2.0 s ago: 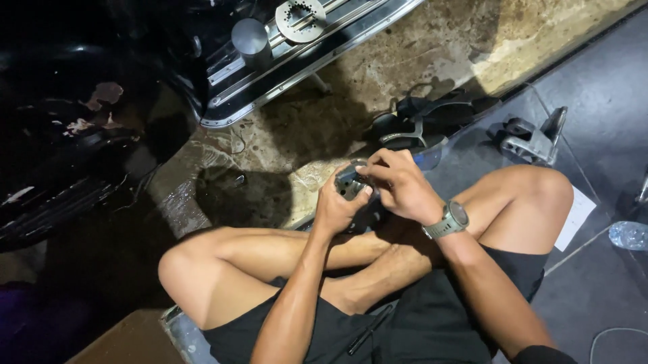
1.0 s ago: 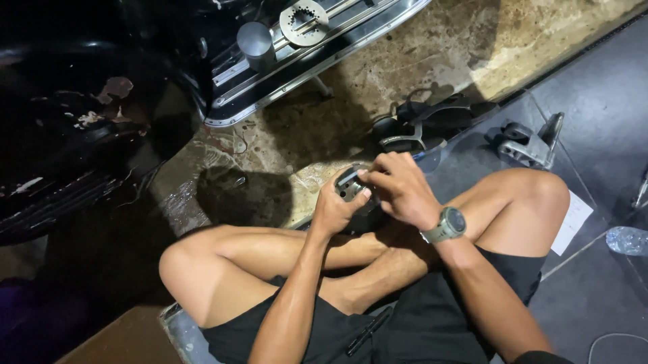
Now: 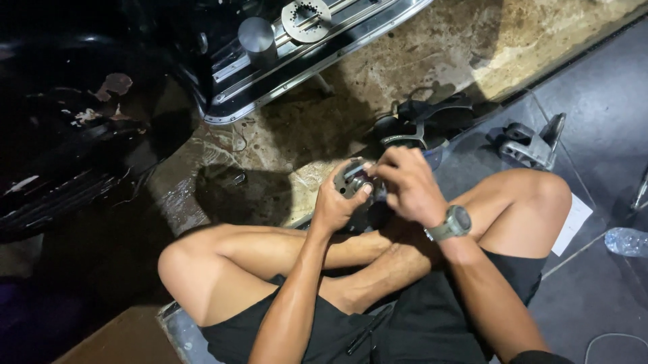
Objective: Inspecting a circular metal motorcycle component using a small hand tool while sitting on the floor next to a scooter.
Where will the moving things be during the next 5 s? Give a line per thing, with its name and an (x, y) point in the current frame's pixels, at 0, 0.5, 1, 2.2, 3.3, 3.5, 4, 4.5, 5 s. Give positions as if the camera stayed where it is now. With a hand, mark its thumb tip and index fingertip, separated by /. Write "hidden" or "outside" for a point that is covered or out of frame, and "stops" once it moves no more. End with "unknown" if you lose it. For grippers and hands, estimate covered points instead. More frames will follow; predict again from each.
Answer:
round perforated metal clutch plate with hub: (353, 180) (349, 174) stops
small brush with blue handle: (357, 170) (356, 169) (365, 166) stops
left hand: (372, 191)/(356, 163) (370, 187)/(354, 157) (372, 185)/(350, 153) (367, 181)/(340, 154) stops
right hand: (390, 189)/(378, 179) (376, 171)/(365, 168) (381, 164)/(373, 162) (386, 157)/(374, 157) (385, 155)/(375, 156) (382, 159)/(372, 160) stops

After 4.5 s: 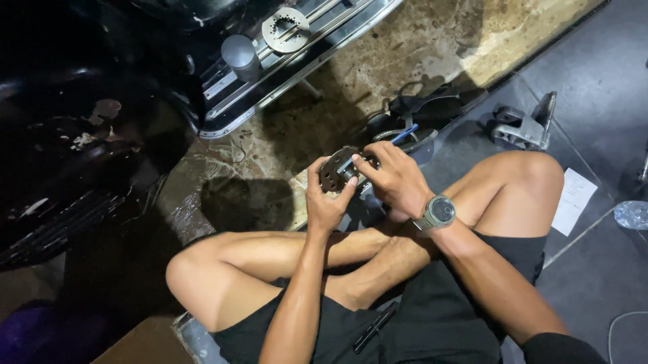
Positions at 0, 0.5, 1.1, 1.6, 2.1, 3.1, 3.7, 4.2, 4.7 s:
right hand: (365, 157)/(356, 158) (366, 160)/(356, 157) (369, 162)/(353, 158) (368, 160)/(356, 157) (367, 177)/(357, 157) (370, 189)/(361, 161) (367, 179)/(356, 171) (375, 191)/(366, 166) (372, 200)/(357, 174)

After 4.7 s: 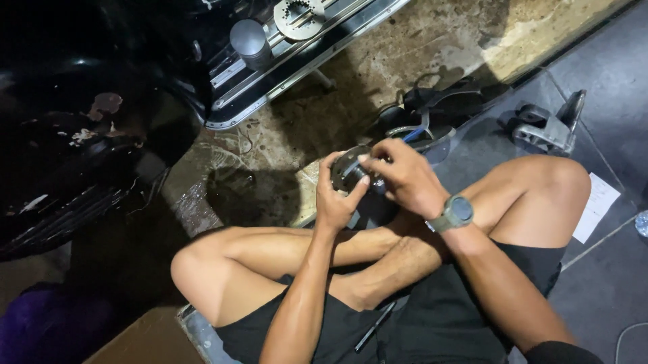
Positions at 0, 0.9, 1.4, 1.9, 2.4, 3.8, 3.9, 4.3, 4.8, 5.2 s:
small brush with blue handle: (354, 167) (352, 164) (357, 163) (359, 163) (364, 169) (359, 166) (370, 156) (357, 164) (367, 157) (357, 167)
right hand: (384, 194)/(370, 166) (374, 170)/(364, 162) (378, 173)/(368, 162) (377, 184)/(376, 165) (389, 203)/(370, 168) (381, 193)/(371, 164) (387, 180)/(381, 151) (376, 186)/(369, 164) (397, 180)/(377, 159) (376, 188)/(368, 166)

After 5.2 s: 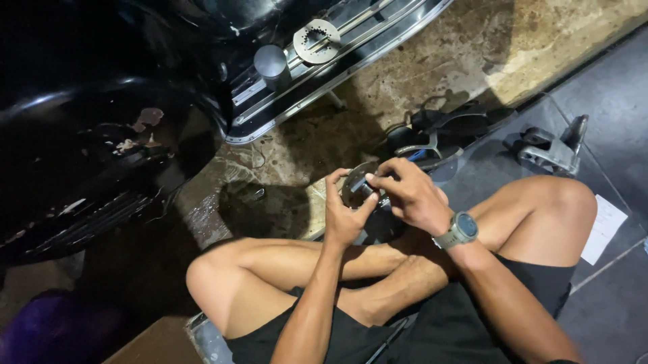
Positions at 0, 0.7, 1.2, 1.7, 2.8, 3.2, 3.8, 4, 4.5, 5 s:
round perforated metal clutch plate with hub: (360, 186) (362, 184) (361, 182) (359, 182) (360, 184) (359, 182) (348, 178) stops
small brush with blue handle: (361, 183) (372, 172) (361, 181) (368, 174) (367, 173) (373, 169) (387, 147) (382, 149) (383, 153) (381, 159)
left hand: (376, 197)/(347, 170) (382, 194)/(359, 169) (381, 195)/(358, 168) (380, 192)/(354, 165) (380, 194)/(354, 169) (378, 192)/(350, 170) (359, 184)/(334, 169) (359, 182)/(334, 168) (358, 183)/(334, 164) (342, 180)/(330, 158)
right hand: (380, 203)/(372, 182) (392, 196)/(382, 170) (384, 198)/(371, 179) (381, 199)/(378, 172) (398, 191)/(381, 176) (401, 194)/(384, 170) (405, 166)/(394, 151) (403, 167)/(390, 153) (400, 164)/(391, 153) (401, 171)/(389, 163)

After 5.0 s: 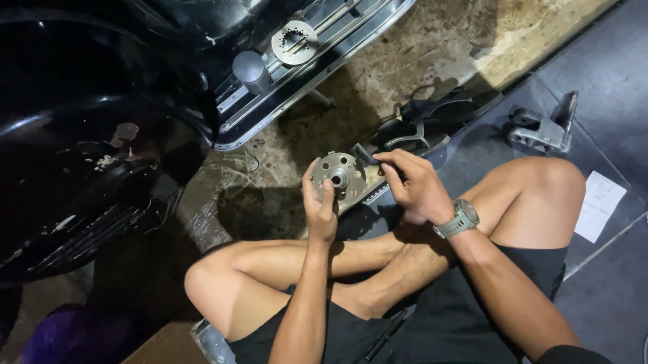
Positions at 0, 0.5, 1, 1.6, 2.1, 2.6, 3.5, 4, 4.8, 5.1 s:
small brush with blue handle: (366, 157) (362, 171) (356, 176) (357, 178) (360, 180) (357, 170) stops
left hand: (329, 181)/(318, 159) (351, 185)/(311, 158) (354, 184)/(336, 166) (351, 186)/(340, 177) (345, 183)/(334, 176) (350, 188)/(336, 176) (354, 188)/(337, 174) (345, 184)/(330, 167) (352, 189)/(335, 170) (353, 190)/(336, 173)
right hand: (386, 167)/(374, 160) (382, 182)/(377, 175) (375, 184)/(383, 187) (371, 183)/(380, 187) (374, 189)/(381, 191) (372, 180)/(376, 179) (369, 179)/(372, 176) (374, 178)/(375, 179) (371, 175)/(370, 173) (370, 177)/(369, 174)

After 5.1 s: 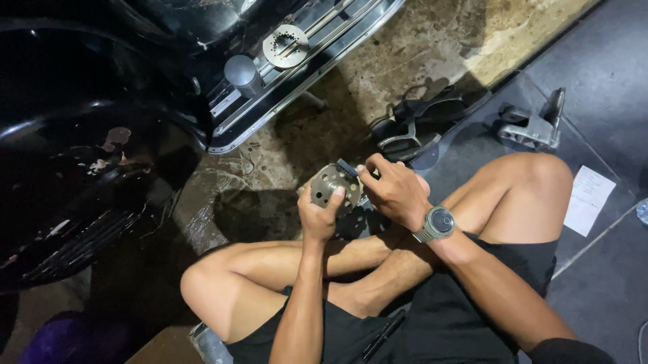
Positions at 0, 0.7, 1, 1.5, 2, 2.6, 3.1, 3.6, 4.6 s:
round perforated metal clutch plate with hub: (336, 188) (327, 186) (317, 183) (322, 185) (305, 195) (292, 200) (302, 197) (305, 203) (305, 202)
small brush with blue handle: (349, 169) (351, 170) (360, 156) (351, 173) (323, 186) (309, 187) (314, 183) (315, 194) (317, 190)
left hand: (348, 190)/(331, 173) (337, 181)/(326, 171) (315, 176)/(312, 177) (322, 181)/(316, 177) (303, 198)/(298, 180) (292, 203)/(282, 182) (304, 200)/(293, 181) (307, 204)/(297, 183) (313, 196)/(302, 188)
right hand: (364, 177)/(363, 173) (366, 179)/(367, 174) (375, 167)/(375, 167) (364, 184)/(364, 179) (346, 199)/(338, 185) (329, 199)/(328, 190) (329, 194)/(331, 188) (330, 205)/(329, 199) (328, 208)/(336, 204)

